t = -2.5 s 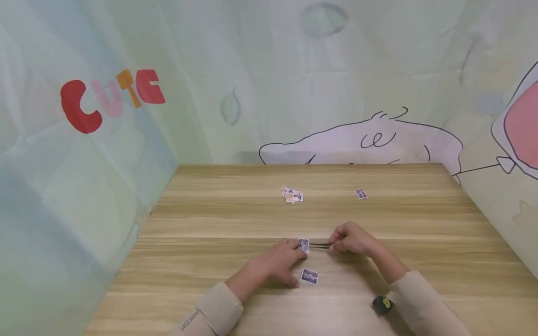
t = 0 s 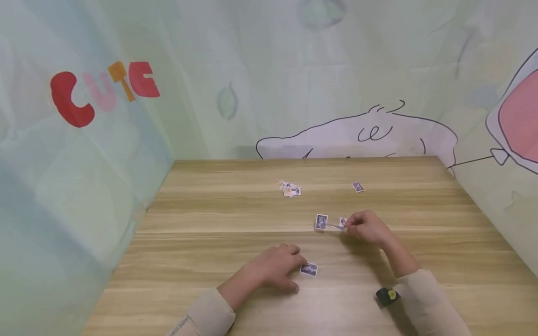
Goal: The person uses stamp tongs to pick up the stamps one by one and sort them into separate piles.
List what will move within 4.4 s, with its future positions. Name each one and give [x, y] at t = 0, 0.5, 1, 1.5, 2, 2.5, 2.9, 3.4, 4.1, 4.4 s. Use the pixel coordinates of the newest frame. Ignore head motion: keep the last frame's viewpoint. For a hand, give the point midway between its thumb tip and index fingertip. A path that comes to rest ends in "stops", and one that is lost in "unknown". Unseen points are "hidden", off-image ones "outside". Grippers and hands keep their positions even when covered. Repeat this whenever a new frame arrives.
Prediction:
metal stamp tongs: [337, 226] [348, 221] [358, 215] [365, 210] [372, 203] [376, 200] [374, 198] stops
dark blue stamp: [321, 222] [333, 214] [342, 208] [352, 200] [357, 194] [362, 189] stops
dark blue stamp: [308, 269] [310, 270] [310, 268] [308, 265] [307, 261] [307, 261] stops
right hand: [336, 229] [346, 221] [354, 217] [362, 211] [365, 207] [368, 204] stops

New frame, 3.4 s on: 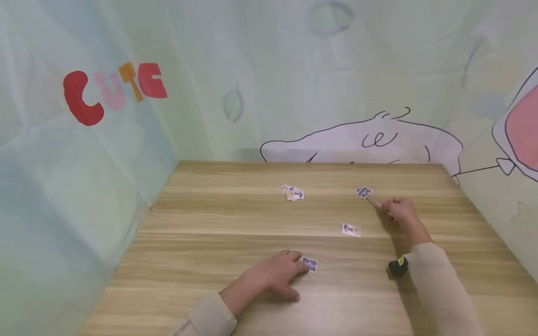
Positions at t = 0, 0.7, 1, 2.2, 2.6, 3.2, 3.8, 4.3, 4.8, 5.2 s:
metal stamp tongs: [377, 204] [379, 201] [375, 202] [354, 218] [351, 225] [339, 244] [334, 255] [329, 259] [324, 257] [323, 255]
dark blue stamp: [309, 264] [307, 260] [308, 261] [307, 256] stops
left hand: [293, 281] [293, 278] [291, 278] [292, 273] [291, 272] stops
right hand: [369, 206] [371, 205] [368, 207] [352, 221] [347, 229] [338, 246] [333, 255] [330, 258] [322, 256] [321, 254]

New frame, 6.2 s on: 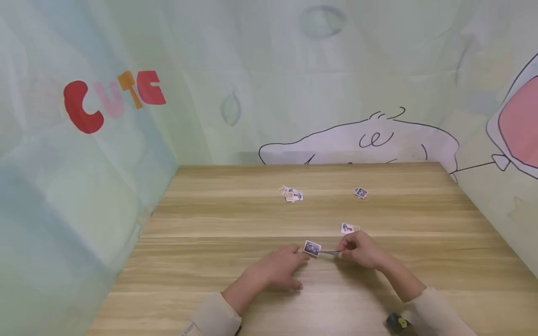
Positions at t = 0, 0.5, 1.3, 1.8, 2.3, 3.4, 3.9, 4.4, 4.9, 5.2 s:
metal stamp tongs: [330, 251] [340, 246] [357, 232] [363, 222] [368, 215] [376, 206] [377, 204] [381, 203] [380, 205] [378, 213]
dark blue stamp: [312, 248] [321, 241] [339, 225] [347, 213] [354, 205] [362, 196] stops
left hand: [294, 270] [301, 263] [318, 255] [325, 253] [332, 249] [336, 250] stops
right hand: [327, 253] [339, 248] [354, 235] [360, 226] [364, 218] [371, 210] [371, 208] [376, 208] [374, 212] [373, 218]

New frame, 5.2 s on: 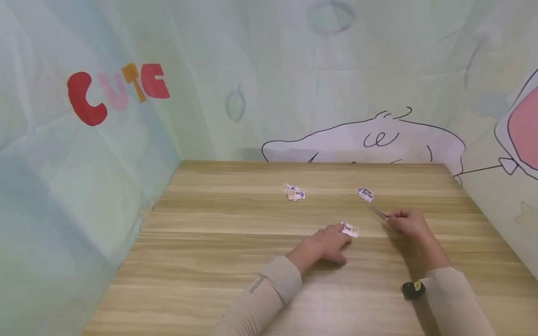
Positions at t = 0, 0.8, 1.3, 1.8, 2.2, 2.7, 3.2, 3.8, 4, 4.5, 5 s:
metal stamp tongs: [381, 214] [375, 222] [373, 231] [371, 236] [370, 236] [369, 236] [371, 233] [360, 228] [356, 225] [342, 219] [333, 213]
white illustrated stamp: [350, 230] [350, 229] [350, 229] [350, 229] [350, 230] [350, 228] [353, 227] [342, 221] [338, 219] [325, 212] [316, 206]
left hand: [337, 251] [337, 252] [337, 251] [338, 249] [338, 248] [339, 249] [341, 249] [329, 241] [322, 238] [308, 233] [296, 228]
right hand: [375, 219] [370, 227] [371, 236] [369, 240] [368, 239] [366, 238] [369, 237] [359, 231] [354, 228] [342, 220] [330, 215]

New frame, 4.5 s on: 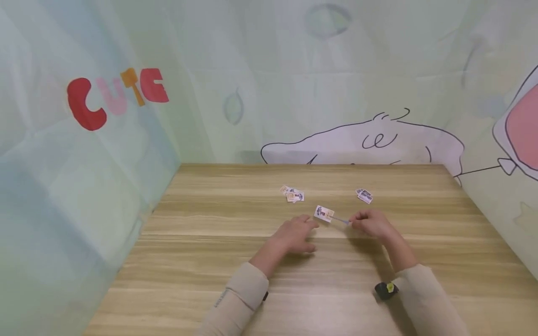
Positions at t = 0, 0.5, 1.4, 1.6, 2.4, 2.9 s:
metal stamp tongs: [340, 220] [331, 215] [312, 208] [310, 206] [309, 202] [311, 201]
white illustrated stamp: [324, 214] [314, 207] [296, 199] stops
left hand: [307, 235] [295, 230] [278, 219] [274, 217] [268, 216] [268, 215]
right hand: [340, 222] [329, 217] [309, 210] [307, 209] stops

